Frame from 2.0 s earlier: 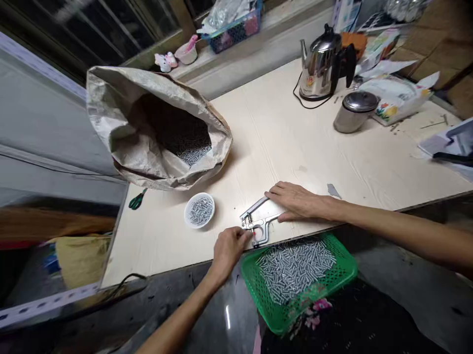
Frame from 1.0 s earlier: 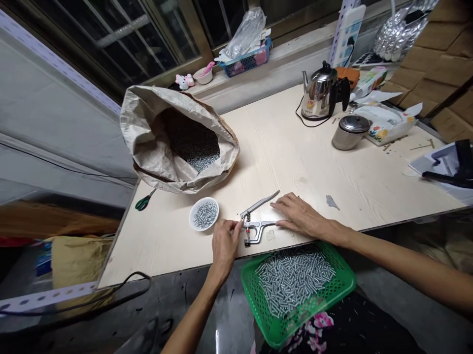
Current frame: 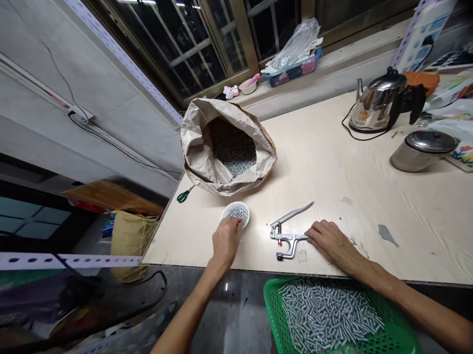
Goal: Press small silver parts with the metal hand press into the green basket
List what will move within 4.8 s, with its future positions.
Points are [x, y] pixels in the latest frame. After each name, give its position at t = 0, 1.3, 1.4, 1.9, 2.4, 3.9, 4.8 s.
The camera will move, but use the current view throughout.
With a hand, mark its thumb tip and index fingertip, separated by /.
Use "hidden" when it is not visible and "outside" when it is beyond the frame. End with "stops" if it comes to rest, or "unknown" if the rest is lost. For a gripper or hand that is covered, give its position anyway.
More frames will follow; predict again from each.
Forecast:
metal hand press: [289, 236] [288, 233] [288, 234] [288, 234] [287, 236] [301, 238] [289, 240]
left hand: [242, 224]/[244, 224] [258, 250]/[266, 249] [261, 250]/[268, 251] [280, 241]/[276, 246] [285, 249]/[274, 256] [305, 251]/[303, 227] [274, 244]/[267, 253]
right hand: [309, 236]/[309, 239] [306, 237]/[306, 235] [307, 236]/[307, 236] [309, 234]/[310, 240] [306, 234]/[310, 240] [311, 250]/[307, 232] [307, 249]/[303, 239]

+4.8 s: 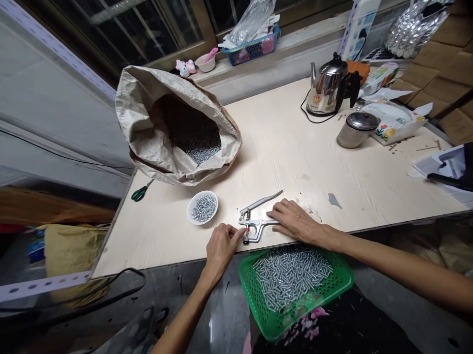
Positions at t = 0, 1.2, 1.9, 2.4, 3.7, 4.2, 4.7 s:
left hand: [243, 228]/[238, 238] [209, 209]/[212, 210] [223, 222]/[223, 224] [228, 235]/[233, 239] [247, 235]/[243, 240] unknown
right hand: [273, 226]/[270, 218] [267, 221]/[268, 225] [266, 220]/[269, 224] [267, 220]/[269, 223] [269, 220]/[269, 226] [268, 222]/[269, 227] [271, 230]/[259, 198]

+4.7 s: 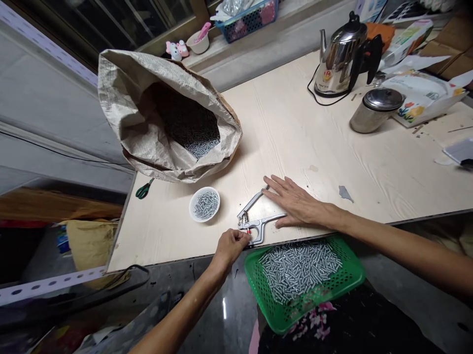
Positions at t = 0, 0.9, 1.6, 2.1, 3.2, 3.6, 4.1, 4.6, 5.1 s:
metal hand press: [256, 222] [258, 220] [271, 210] [256, 219] [256, 214] [256, 214] [256, 214] [252, 218] [253, 218]
left hand: [253, 235]/[249, 245] [257, 229]/[251, 219] [272, 214]/[270, 210] [247, 228]/[243, 235] [208, 207]/[212, 209] [214, 220]/[219, 223] [227, 230]/[233, 231] [245, 229]/[244, 233] [249, 230]/[245, 234]
right hand: [276, 226]/[263, 194] [277, 221]/[275, 207] [276, 210]/[278, 209] [272, 218]/[270, 216] [271, 212]/[270, 213] [272, 212]/[270, 213] [271, 212]/[271, 215] stops

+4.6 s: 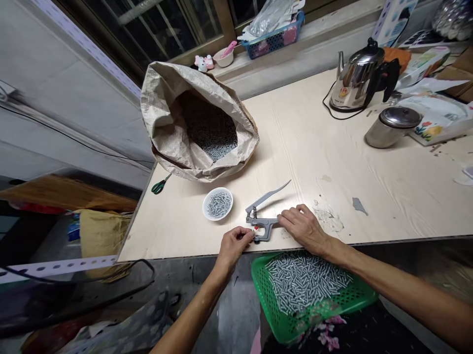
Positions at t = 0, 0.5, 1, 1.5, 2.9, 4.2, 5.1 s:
metal hand press: [264, 220] [265, 221] [267, 227] [268, 227] [282, 224] [267, 219] [271, 208]
left hand: [257, 231]/[254, 235] [260, 232]/[255, 236] [263, 240]/[256, 245] [262, 239]/[257, 244] [287, 234]/[288, 211] [261, 231]/[253, 236] [257, 245]/[257, 247]
right hand: [283, 219]/[280, 221] [283, 219]/[282, 223] [282, 218]/[279, 216] [281, 192]/[280, 197] [290, 237]/[286, 211] [285, 212]/[287, 214] [288, 206]/[289, 206]

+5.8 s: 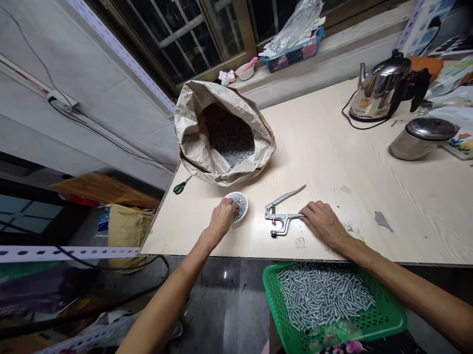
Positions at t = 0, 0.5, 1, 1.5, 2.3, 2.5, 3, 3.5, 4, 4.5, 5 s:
metal hand press: [283, 216] [283, 217] [283, 217] [283, 216] [281, 217] [281, 217] [281, 222] [283, 231] [284, 231] [286, 232] [299, 226]
left hand: [235, 209]/[238, 211] [232, 212]/[235, 216] [239, 209]/[237, 213] [231, 208]/[235, 208] [274, 227]/[270, 232] [275, 227]/[270, 233] [278, 234]/[271, 238] [285, 248]/[274, 249] [285, 247]/[273, 250] [284, 246]/[273, 252] [304, 234]/[304, 219]
right hand: [302, 215]/[303, 217] [302, 215]/[303, 217] [301, 215]/[302, 217] [302, 214]/[302, 217] [304, 217]/[297, 217] [304, 217]/[298, 217] [300, 219]/[301, 223] [298, 216]/[295, 215] [301, 236]/[292, 206] [307, 236]/[302, 214] [309, 234]/[306, 223]

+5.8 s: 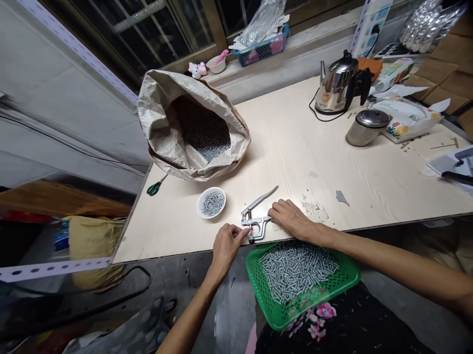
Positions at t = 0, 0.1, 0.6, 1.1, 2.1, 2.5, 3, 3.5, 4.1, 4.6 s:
metal hand press: [258, 219] [257, 219] [259, 211] [253, 210] [257, 214] [257, 213] [258, 214] [257, 215] [259, 220] [259, 220]
left hand: [248, 229]/[243, 236] [252, 229]/[246, 236] [266, 243]/[265, 239] [285, 226]/[281, 208] [208, 207]/[211, 208] [205, 209]/[209, 212] [244, 223]/[242, 224] [254, 223]/[250, 231] [259, 233]/[251, 239] unknown
right hand: [272, 218]/[272, 218] [271, 216]/[272, 218] [271, 208]/[272, 210] [266, 185]/[268, 189] [271, 213]/[267, 212] [270, 212]/[267, 211] [272, 212]/[269, 214] [271, 212]/[268, 214] [271, 220]/[271, 215] [277, 223]/[266, 196]

